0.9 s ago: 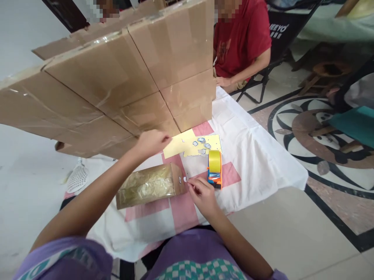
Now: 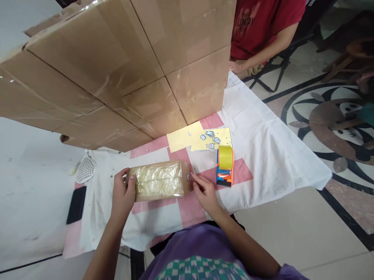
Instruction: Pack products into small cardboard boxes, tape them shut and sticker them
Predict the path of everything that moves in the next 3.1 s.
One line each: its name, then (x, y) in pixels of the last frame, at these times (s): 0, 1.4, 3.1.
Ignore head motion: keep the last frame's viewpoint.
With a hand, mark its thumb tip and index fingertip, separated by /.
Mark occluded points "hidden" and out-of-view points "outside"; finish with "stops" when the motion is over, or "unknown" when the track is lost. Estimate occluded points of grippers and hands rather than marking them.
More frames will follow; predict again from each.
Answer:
small taped cardboard box: (160, 181) (160, 185) (239, 97)
left hand: (133, 175)/(128, 169) (134, 177)/(133, 169) (129, 185)/(134, 183)
right hand: (194, 184)/(187, 175) (191, 204)/(194, 172) (249, 145)/(250, 146)

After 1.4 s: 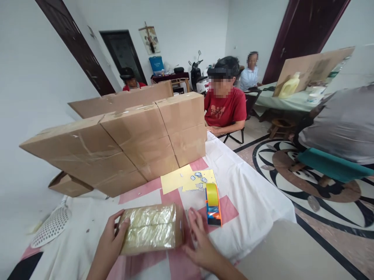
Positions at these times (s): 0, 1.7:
small taped cardboard box: (151, 229) (214, 147)
left hand: (127, 218)/(124, 212) (113, 236)/(116, 236)
right hand: (183, 252)/(186, 209) (227, 181)/(229, 183)

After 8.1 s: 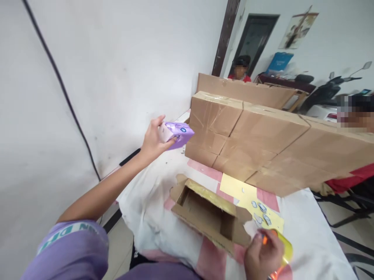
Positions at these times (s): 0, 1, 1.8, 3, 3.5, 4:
small cardboard box with flaps: hidden (198, 225) (206, 205) stops
purple tissue pack: (177, 135) (203, 231) (200, 201) (200, 193) (201, 194) hidden
left hand: (175, 139)/(164, 117) (183, 232)/(194, 213) (190, 226)/(187, 217) (190, 224)/(189, 217) (192, 225)/(191, 218) (190, 223)/(191, 218)

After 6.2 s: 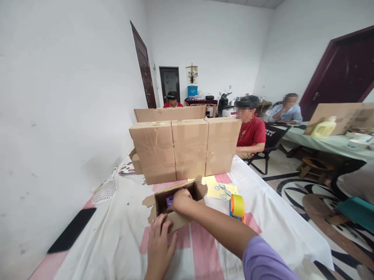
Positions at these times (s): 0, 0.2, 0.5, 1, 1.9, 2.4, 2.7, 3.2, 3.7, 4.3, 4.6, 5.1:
small cardboard box with flaps: (175, 205) (176, 205) (175, 210) (182, 209) (184, 202) (183, 202) (183, 198) (184, 201) (185, 201) (185, 203) (183, 206) (183, 206)
purple tissue pack: (171, 201) (171, 203) (175, 206) (182, 206) (182, 206) (182, 206) (182, 206) hidden hidden hidden hidden hidden
orange and blue tape dispenser with yellow tape: (237, 208) (237, 208) (237, 208) (237, 208) (237, 208) (237, 208) (237, 208) (237, 208) (233, 210) (234, 214) (226, 226) (230, 220)
left hand: (172, 230)/(171, 224) (172, 230)/(172, 224) (165, 234)/(169, 227) (158, 234)/(164, 226) (163, 227)/(164, 198) (167, 218)/(166, 202) (167, 212)/(166, 199) (167, 208)/(175, 199) (187, 212)/(182, 197) (185, 216)/(182, 202) (219, 241)/(217, 232) (226, 241)/(231, 255)
right hand: (163, 209)/(175, 200) (166, 211)/(176, 204) (175, 197)/(184, 195) (194, 193)/(190, 184) (198, 188)/(195, 179) (199, 188)/(194, 183) (198, 190)/(202, 173) (214, 193)/(209, 184) (235, 206)/(233, 206) (234, 211)/(234, 215) (232, 222)/(224, 223) (236, 217)/(227, 224)

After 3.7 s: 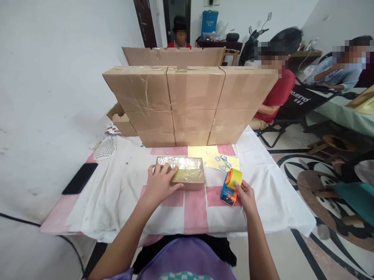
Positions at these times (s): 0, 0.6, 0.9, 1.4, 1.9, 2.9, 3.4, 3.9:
orange and blue tape dispenser with yellow tape: (231, 187) (231, 190) (220, 202) (226, 198) (230, 205) (249, 242) (259, 203) (255, 194)
left hand: (182, 183)/(178, 168) (180, 186)/(177, 173) (210, 215)/(210, 204) (218, 218)/(220, 225) (220, 233)/(216, 242) unknown
right hand: (234, 183)/(232, 180) (232, 187)/(231, 189) (228, 199)/(219, 197) (234, 198)/(222, 199) (247, 198)/(229, 196) (270, 228)/(254, 229) (276, 202)/(262, 204) (250, 196)/(252, 188)

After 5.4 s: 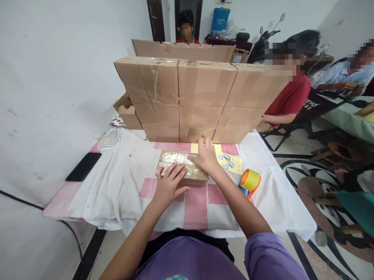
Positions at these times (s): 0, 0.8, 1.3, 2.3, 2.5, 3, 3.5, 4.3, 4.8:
small cardboard box with flaps: (183, 168) (185, 168) (185, 167) (185, 168) (186, 168) (191, 168) (193, 172) stops
small blue and white sticker: hidden hidden hidden (223, 154) (224, 154) (225, 147) (235, 154) (238, 165) (234, 185)
left hand: (189, 184)/(188, 170) (183, 180)/(187, 173) (183, 179)/(186, 172) (183, 179)/(188, 171) (183, 179)/(187, 171) (189, 173)/(193, 172) (238, 155)/(233, 160) (237, 165)/(234, 170) (229, 184)/(228, 187)
right hand: (191, 154)/(195, 144) (238, 167)/(240, 159) (226, 159)/(225, 157) (226, 160)/(223, 159) (227, 158)/(226, 159) (228, 149)/(226, 152) (238, 154)/(231, 147) (244, 163)/(239, 168) (245, 182)/(233, 185)

